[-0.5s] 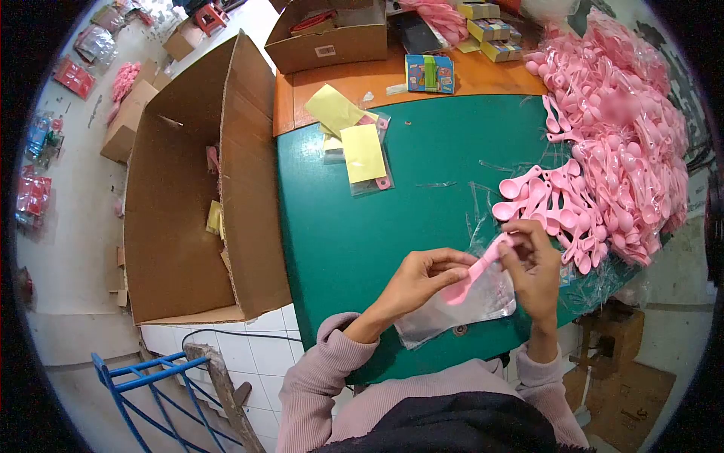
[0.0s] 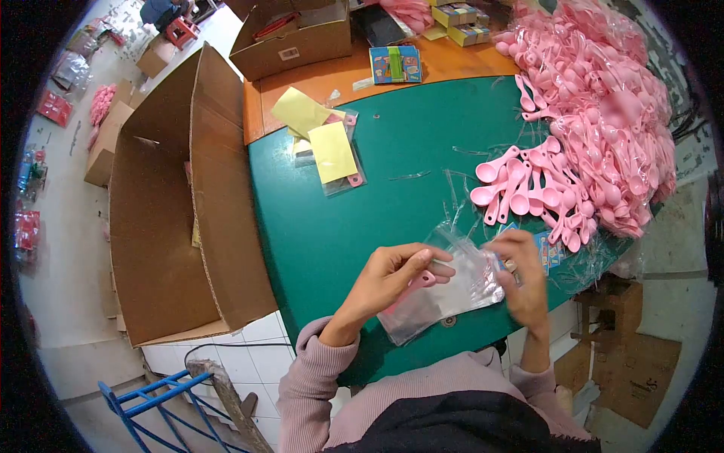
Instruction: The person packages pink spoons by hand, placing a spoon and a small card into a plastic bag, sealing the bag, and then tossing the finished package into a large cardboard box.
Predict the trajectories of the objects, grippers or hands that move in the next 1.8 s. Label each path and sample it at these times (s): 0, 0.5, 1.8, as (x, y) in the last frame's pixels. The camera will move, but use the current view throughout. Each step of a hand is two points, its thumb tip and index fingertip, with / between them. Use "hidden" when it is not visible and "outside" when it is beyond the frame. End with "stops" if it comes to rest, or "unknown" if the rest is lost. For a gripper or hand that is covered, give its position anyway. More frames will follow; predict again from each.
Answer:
pink plastic spoon: (411, 290) (408, 294) (431, 275)
clear plastic bag: (427, 275) (422, 279) (441, 268)
blue printed card: (544, 251) (488, 241) (440, 263)
left hand: (431, 252)/(447, 261) (432, 251)/(447, 258) (411, 278)/(413, 231)
right hand: (490, 281)/(486, 255) (523, 247)/(523, 231) (471, 264)/(475, 249)

